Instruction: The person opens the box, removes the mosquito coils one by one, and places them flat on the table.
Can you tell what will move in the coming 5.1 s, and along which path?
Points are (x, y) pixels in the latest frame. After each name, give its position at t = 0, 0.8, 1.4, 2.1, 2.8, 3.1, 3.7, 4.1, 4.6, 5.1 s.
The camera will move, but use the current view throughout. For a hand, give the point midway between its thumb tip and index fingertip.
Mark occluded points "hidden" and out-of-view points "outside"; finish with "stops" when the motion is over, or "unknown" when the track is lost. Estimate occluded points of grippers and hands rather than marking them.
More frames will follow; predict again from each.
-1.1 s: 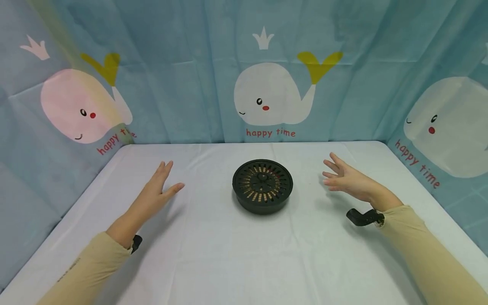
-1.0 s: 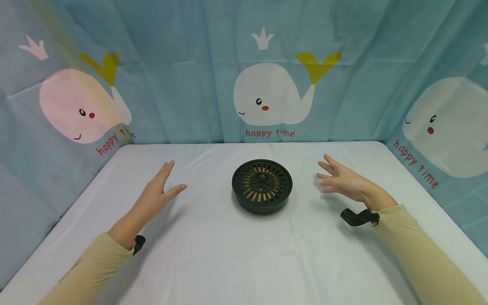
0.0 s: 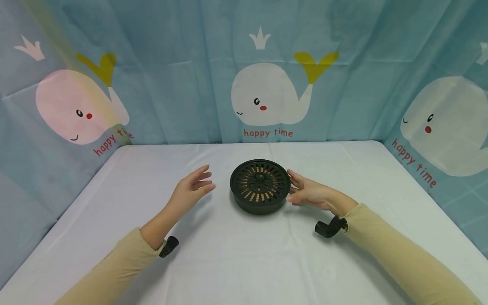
left hand: (206, 176) (244, 172) (254, 169) stops

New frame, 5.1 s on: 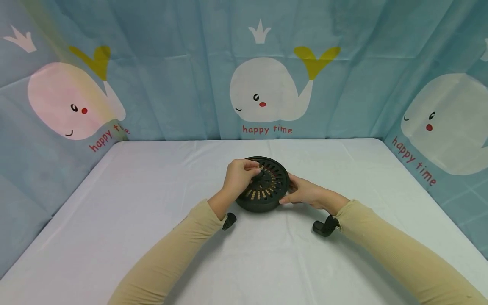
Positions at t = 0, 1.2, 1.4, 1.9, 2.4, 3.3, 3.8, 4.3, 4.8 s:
black slotted round lid: (261, 179) (260, 178) (260, 179) (260, 179) (260, 179) (253, 169) (234, 166) (219, 173) (201, 180)
left hand: (256, 168) (256, 169) (256, 168) (256, 168) (256, 169) (243, 157) (224, 154) (208, 162) (191, 170)

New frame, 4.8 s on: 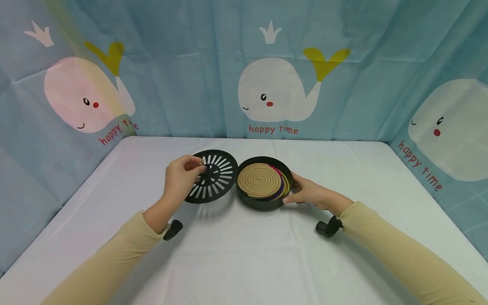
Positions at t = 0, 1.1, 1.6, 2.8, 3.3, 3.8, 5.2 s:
black slotted round lid: (208, 176) (189, 189) (186, 191) (182, 196) stops
left hand: (198, 166) (179, 179) (177, 183) (186, 170) (219, 170) (239, 176) unknown
right hand: (279, 185) (279, 185) (279, 185) (289, 173) (286, 166) (283, 164) (278, 163)

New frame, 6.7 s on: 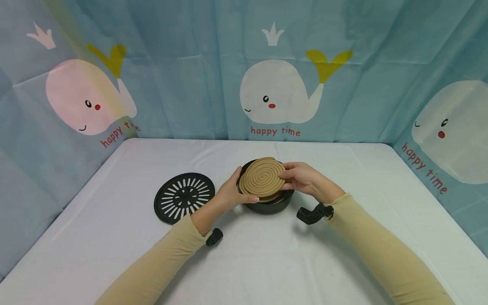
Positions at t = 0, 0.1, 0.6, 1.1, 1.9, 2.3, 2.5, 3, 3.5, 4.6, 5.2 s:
tan spiral mosquito coil: (265, 176) (268, 175) (284, 165) (294, 157) (307, 151) (308, 154) (308, 156) (305, 157) (304, 158) (304, 161) (302, 162)
right hand: (274, 170) (278, 168) (296, 160) (307, 152) (319, 148) (319, 151) (318, 152) (316, 155) (316, 158) (329, 165) (326, 166)

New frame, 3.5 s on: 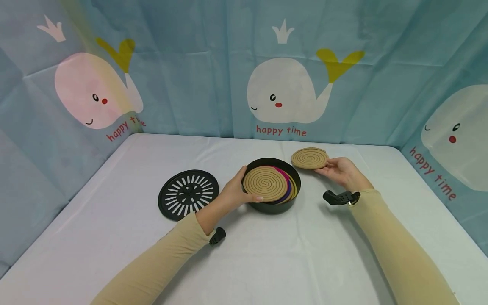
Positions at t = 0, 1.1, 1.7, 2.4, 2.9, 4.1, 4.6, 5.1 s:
right hand: (322, 159) (335, 167) (332, 168) (314, 166) (297, 170) (288, 168) (288, 165) (279, 165)

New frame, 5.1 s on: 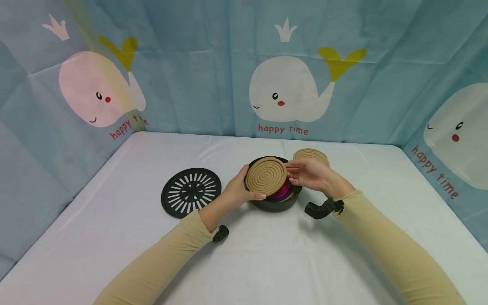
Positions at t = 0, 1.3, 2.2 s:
tan spiral mosquito coil: (266, 176) (283, 170) (315, 161)
right hand: (281, 163) (292, 164) (326, 158)

